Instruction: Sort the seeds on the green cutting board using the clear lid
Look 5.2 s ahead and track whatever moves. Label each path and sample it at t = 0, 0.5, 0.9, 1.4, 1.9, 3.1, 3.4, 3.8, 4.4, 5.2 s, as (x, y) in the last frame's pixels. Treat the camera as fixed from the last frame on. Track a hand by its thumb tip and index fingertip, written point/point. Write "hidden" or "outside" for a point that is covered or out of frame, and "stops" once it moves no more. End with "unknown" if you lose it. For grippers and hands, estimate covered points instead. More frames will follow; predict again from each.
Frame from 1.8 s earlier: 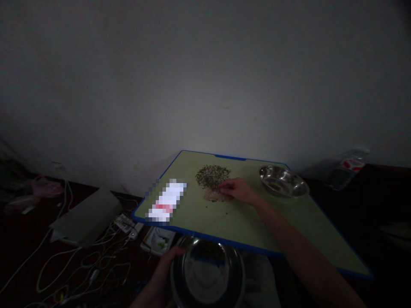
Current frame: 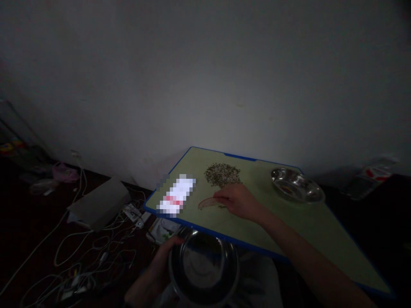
clear plastic lid: (211, 204) (218, 222) (211, 219) (240, 208) (244, 207) (232, 206) (231, 197) (226, 211) (224, 225) (233, 186)
large steel bowl: (204, 264) (204, 265) (201, 262) (206, 267) (218, 269) (213, 270) (211, 268) stops
left hand: (187, 242)/(190, 248) (186, 241)/(191, 245) (185, 239)/(189, 244) (188, 243)/(193, 249) (200, 246)/(203, 253) (194, 246)/(200, 253) (194, 244)/(196, 252) (192, 244)/(194, 250) (192, 244)/(193, 249) (194, 244)/(196, 254)
right hand: (218, 200)/(213, 201) (233, 225)/(224, 223) (222, 218)/(214, 215) (249, 208)/(245, 204) (254, 205)/(249, 204) (242, 207)/(236, 203) (237, 195)/(233, 193) (233, 207)/(228, 207) (233, 222)/(227, 220) (236, 185)/(232, 184)

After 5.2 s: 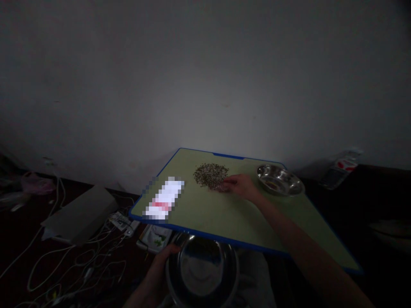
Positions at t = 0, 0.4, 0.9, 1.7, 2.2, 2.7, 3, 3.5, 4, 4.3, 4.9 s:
clear plastic lid: (222, 186) (232, 177) (238, 184) (232, 188) (230, 189) (228, 190) (228, 190) (227, 191) (229, 192) (227, 193) (226, 195)
large steel bowl: (202, 269) (203, 269) (206, 272) (207, 272) (209, 272) (209, 272) (209, 273) (212, 274) stops
left hand: (184, 248)/(187, 258) (185, 249)/(189, 254) (189, 251)/(191, 259) (189, 253)/(193, 254) (191, 252)/(194, 259) (187, 252)/(192, 244) (181, 245)/(189, 242) (190, 246)/(195, 244) unknown
right hand: (225, 185)/(221, 184) (233, 175)/(231, 174) (246, 184)/(243, 182) (240, 187)/(236, 185) (238, 188)/(234, 186) (237, 189)/(234, 186) (238, 189)/(233, 186) (237, 190)/(232, 188) (238, 191)/(233, 188) (237, 192)/(232, 189) (235, 193)/(230, 191)

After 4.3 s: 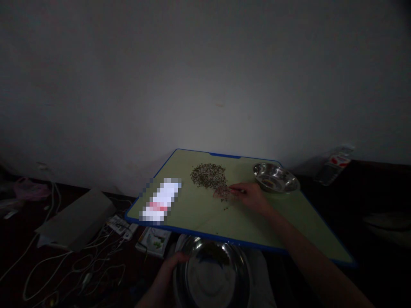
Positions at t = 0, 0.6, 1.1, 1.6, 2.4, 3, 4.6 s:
clear plastic lid: (224, 192) (223, 194) (223, 196) (223, 196) (223, 199) (224, 199) (228, 225)
left hand: (190, 257)/(195, 255) (188, 256)/(193, 261) (189, 258)/(191, 263) (189, 257)/(198, 258) (190, 255)/(200, 258) (189, 258)/(195, 256) (190, 254)/(194, 266)
right hand: (233, 191)/(228, 188) (232, 192)/(227, 190) (231, 193)/(226, 191) (231, 194)/(226, 192) (231, 195)/(226, 193) (232, 196)/(228, 194) (240, 222)/(235, 219)

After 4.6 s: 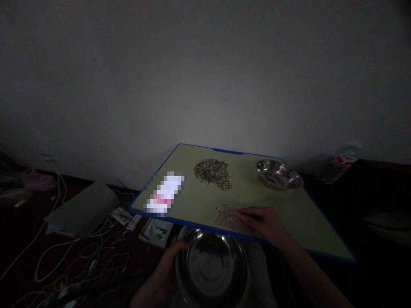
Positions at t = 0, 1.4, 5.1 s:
clear plastic lid: (230, 219) (221, 219) (224, 169)
right hand: (242, 216)/(237, 213) (230, 215)/(225, 213) (229, 168)/(228, 167)

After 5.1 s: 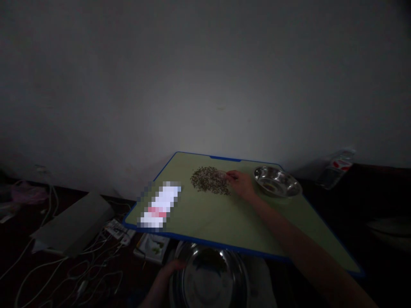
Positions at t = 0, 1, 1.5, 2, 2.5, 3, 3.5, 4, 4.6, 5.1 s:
clear plastic lid: (222, 177) (217, 183) (216, 185) (214, 187) (215, 188) (214, 188) (215, 190) (214, 193) (212, 195) (212, 197)
right hand: (227, 176)/(226, 175) (224, 183)/(221, 180) (224, 186)/(220, 183) (221, 188)/(217, 186) (220, 189)/(217, 188) (220, 190)/(217, 188) (220, 191)/(217, 189) (220, 192)/(216, 191) (219, 194)/(216, 193) (219, 195)/(215, 195)

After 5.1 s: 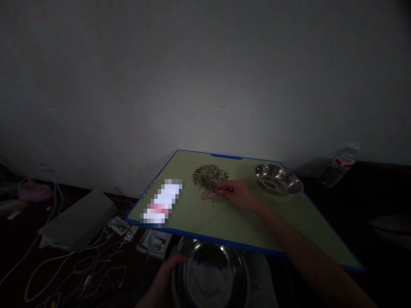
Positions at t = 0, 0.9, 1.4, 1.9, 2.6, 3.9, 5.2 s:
clear plastic lid: (213, 194) (212, 193) (213, 193) (214, 191) (214, 192) (232, 186) (242, 226)
right hand: (220, 192)/(216, 192) (219, 193)/(216, 192) (220, 192)/(217, 191) (221, 191)/(218, 191) (220, 192)/(218, 192) (239, 187)/(237, 186) (252, 227)/(249, 228)

